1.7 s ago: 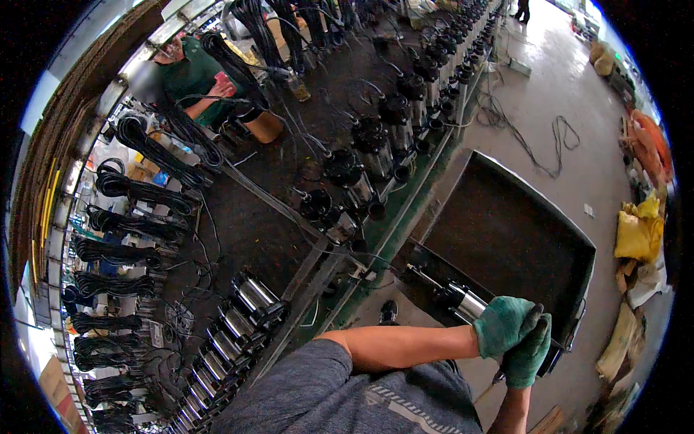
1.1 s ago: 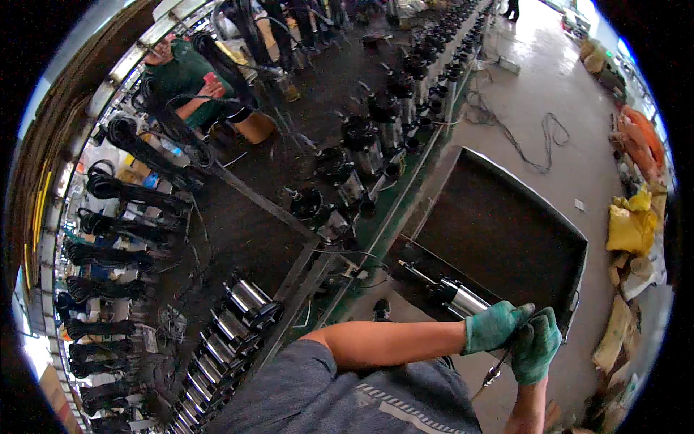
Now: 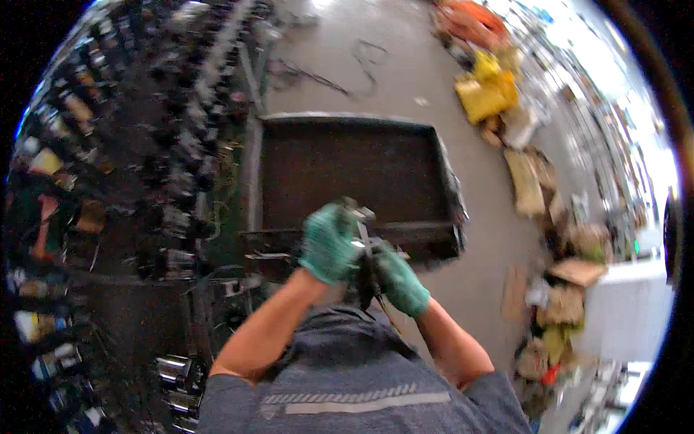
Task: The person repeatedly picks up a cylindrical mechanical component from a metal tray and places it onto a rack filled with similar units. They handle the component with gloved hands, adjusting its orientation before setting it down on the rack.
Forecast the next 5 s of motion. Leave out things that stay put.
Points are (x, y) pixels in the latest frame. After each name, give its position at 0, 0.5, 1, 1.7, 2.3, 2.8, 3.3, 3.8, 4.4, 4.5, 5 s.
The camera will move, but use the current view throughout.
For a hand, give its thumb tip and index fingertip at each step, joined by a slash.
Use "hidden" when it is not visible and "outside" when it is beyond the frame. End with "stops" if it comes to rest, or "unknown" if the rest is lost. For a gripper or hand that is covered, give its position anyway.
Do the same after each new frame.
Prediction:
steel pump motor with black caps and cable: (354, 260) (354, 260) (354, 260) (350, 210) (338, 188) (325, 187) (320, 183) (331, 187) (333, 188) (332, 187) (324, 186)
air nozzle with yellow hose: (367, 244) (456, 246) (452, 232) (433, 244) hidden hidden hidden hidden hidden hidden hidden
metal plug rod with crossbar: (269, 256) (269, 256) (269, 256) (280, 216) hidden hidden hidden hidden hidden hidden hidden
metal air fitting with brass tip: hidden (386, 255) (386, 255) hidden hidden hidden hidden (372, 194) (371, 194) hidden hidden
left hand: (371, 224)/(363, 216) (262, 259)/(258, 259) (219, 279)/(209, 265) (180, 297)/(176, 286) (269, 214)/(263, 213) (269, 210)/(262, 216) (270, 209)/(264, 214) (257, 205)/(250, 211) (256, 207)/(249, 213) (256, 205)/(248, 212) (263, 207)/(257, 216)
right hand: (368, 260)/(360, 260) (453, 266)/(457, 267) (438, 251)/(442, 243) (403, 206)/(403, 201) (367, 184)/(368, 172) (359, 186)/(359, 177) (415, 202)/(422, 210) (403, 198)/(408, 207) stops

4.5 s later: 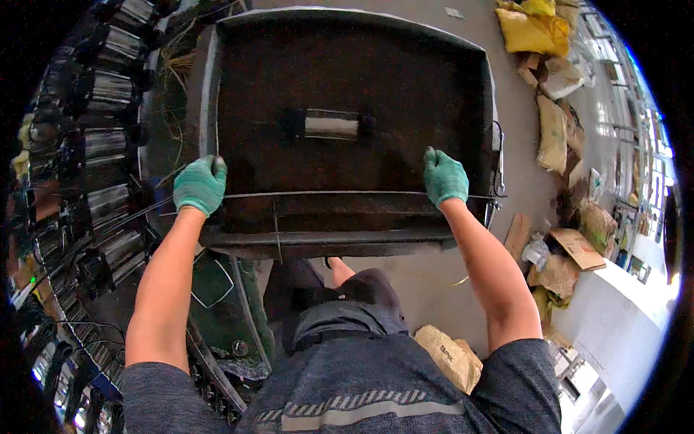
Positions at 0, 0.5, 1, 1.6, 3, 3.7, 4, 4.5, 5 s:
left hand: (220, 157)/(213, 162) (231, 156)/(225, 166) (229, 156)/(224, 167) (228, 157)/(222, 167) (235, 153)/(231, 162) (234, 156)/(230, 165) (232, 157)/(228, 166) (220, 159)/(214, 170) (212, 159)/(207, 164)
right hand: (428, 150)/(431, 161) (434, 148)/(436, 156) (434, 148)/(437, 154) (432, 153)/(434, 164) (438, 146)/(436, 152) (438, 145)/(440, 150) (435, 145)/(437, 152) (429, 147)/(431, 152) (424, 146)/(426, 160)

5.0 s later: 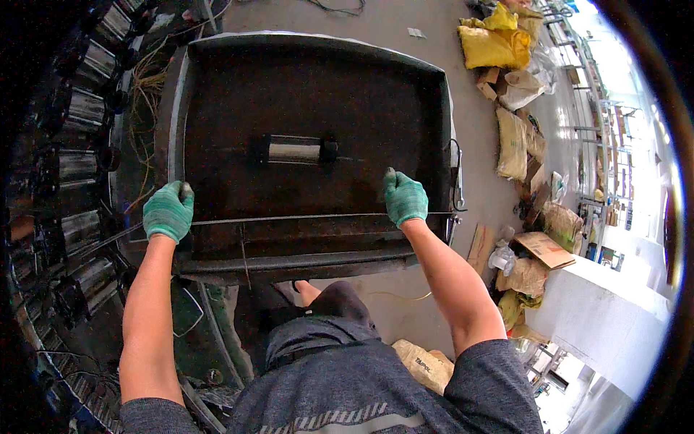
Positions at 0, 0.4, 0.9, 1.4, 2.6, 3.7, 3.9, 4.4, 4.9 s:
steel pump motor with black caps and cable: (294, 150) (295, 149) (292, 149) (293, 149) (296, 150) (313, 155) (305, 160) (298, 168) (293, 171)
metal air fitting with brass tip: (350, 159) (353, 158) (352, 159) (351, 159) (353, 158) (344, 164) (337, 169) (332, 179) (327, 184)
left hand: (186, 183)/(180, 188) (187, 182)/(181, 188) (188, 182)/(182, 190) (187, 182)/(180, 190) (180, 184)/(174, 183) (315, 150)/(307, 147) (302, 155)/(296, 155) (294, 167)/(288, 166) (289, 172)/(282, 171)

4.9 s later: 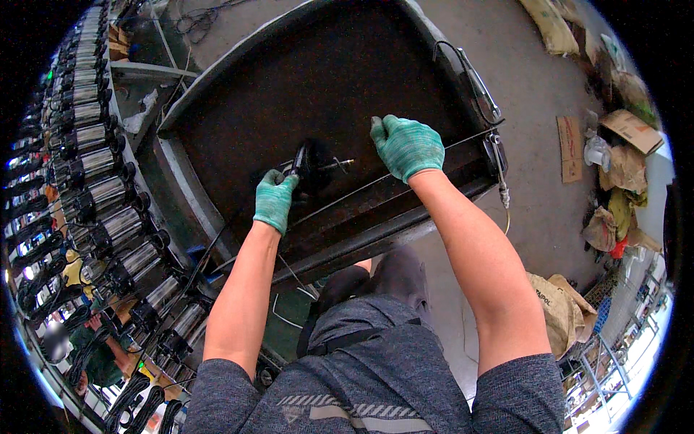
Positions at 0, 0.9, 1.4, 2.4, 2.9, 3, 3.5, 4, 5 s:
steel pump motor with black caps and cable: (298, 171) (230, 263) (292, 276) (318, 256) (326, 249) (325, 251) (328, 246) (329, 253) (329, 247)
metal plug rod with crossbar: hidden (171, 331) (232, 333) (255, 289) (256, 289) (255, 290) (250, 296) (251, 295) (259, 279)
metal air fitting with brass tip: (338, 164) (311, 237) (374, 206) hidden hidden hidden hidden hidden hidden
left hand: (295, 174)/(289, 177) (258, 258)/(241, 263) (348, 250)/(330, 250) (255, 279)/(253, 266) (270, 283)/(260, 269) (267, 281)/(261, 269) (263, 281)/(258, 272) (266, 283)/(254, 271) (257, 261)/(264, 257)
right hand: (375, 120)/(389, 134) (375, 122)/(369, 125) (374, 206)/(373, 208) (334, 236)/(344, 229) (343, 226)/(351, 220) (342, 228)/(350, 221) (344, 223)/(352, 217) stops

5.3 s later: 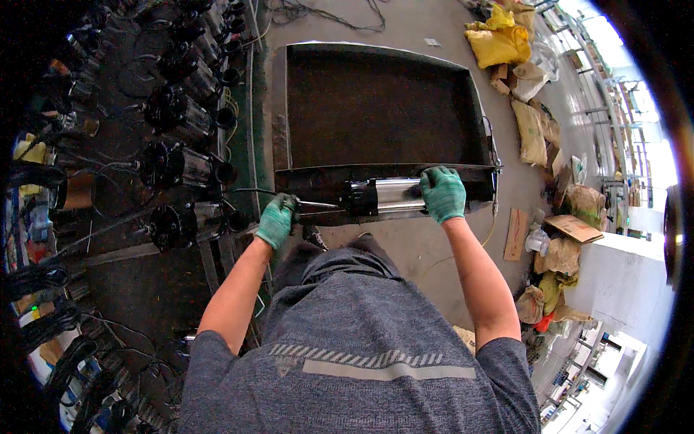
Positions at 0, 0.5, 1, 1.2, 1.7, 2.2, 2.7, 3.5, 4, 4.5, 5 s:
steel pump motor with black caps and cable: (397, 195) (398, 195) (399, 196) (395, 194) (379, 194) (374, 191) (378, 192) (382, 192) (381, 190) (421, 195) (513, 199)
metal plug rod with crossbar: (311, 204) (283, 178) stops
metal air fitting with brass tip: hidden hidden hidden hidden (440, 198) (433, 196) (437, 197) (441, 196) (435, 194) (479, 182) (494, 185)
left hand: (296, 197)/(297, 204) (258, 184)/(257, 185) (338, 209)/(336, 200) (360, 227)/(361, 203) (354, 221)/(344, 179) (351, 215)/(341, 177) (357, 216)/(343, 177) (361, 215)/(347, 178) (361, 213)/(345, 177) (351, 193)/(336, 195) (456, 237)/(424, 216)
right hand: (425, 176)/(427, 175) (426, 176)/(430, 175) (425, 177)/(428, 177) (417, 177)/(421, 171) (438, 182)/(439, 205) (427, 203)/(425, 198) (436, 193)/(424, 186) (440, 186)/(428, 186) (430, 197)/(422, 189) (478, 188)/(479, 182) (489, 197)/(493, 194)

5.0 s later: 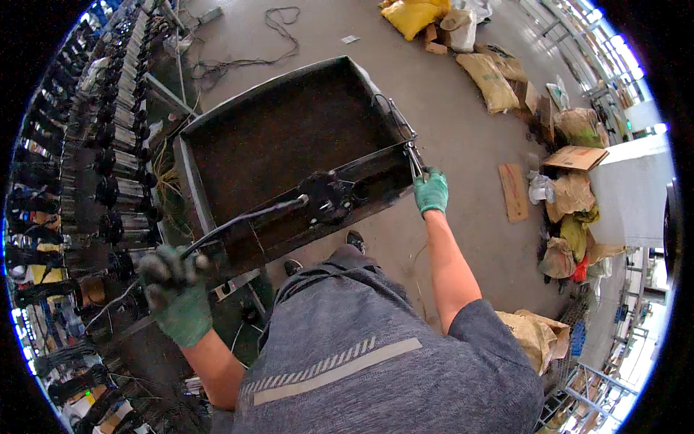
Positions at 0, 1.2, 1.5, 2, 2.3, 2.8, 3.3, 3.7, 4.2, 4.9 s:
steel pump motor with black caps and cable: (326, 197) (308, 211) (285, 226) (348, 191) (351, 184) (272, 243) (190, 342) (192, 347) (191, 355) (191, 355)
steel pump with black outlet base: (154, 298) (154, 298) (154, 298) (154, 298) (154, 298) (154, 298) (154, 298) (154, 298) (154, 298) (203, 290)
left hand: (152, 293)/(165, 278) (144, 289)/(150, 290) (172, 278)/(176, 277) (181, 255)/(189, 255) (188, 258)/(192, 256) (153, 343)/(154, 343) (115, 391)/(117, 390) (144, 367)/(143, 372) (131, 319)/(131, 309) (135, 324)/(156, 323)
right hand: (418, 177)/(424, 171) (353, 184)/(360, 176) (306, 204)/(314, 191) (368, 183)/(367, 176) (364, 186)/(363, 170) (305, 206)/(285, 203) (201, 332)/(199, 333) (191, 348)/(191, 349) (244, 253)/(246, 252) (256, 259)/(249, 243)

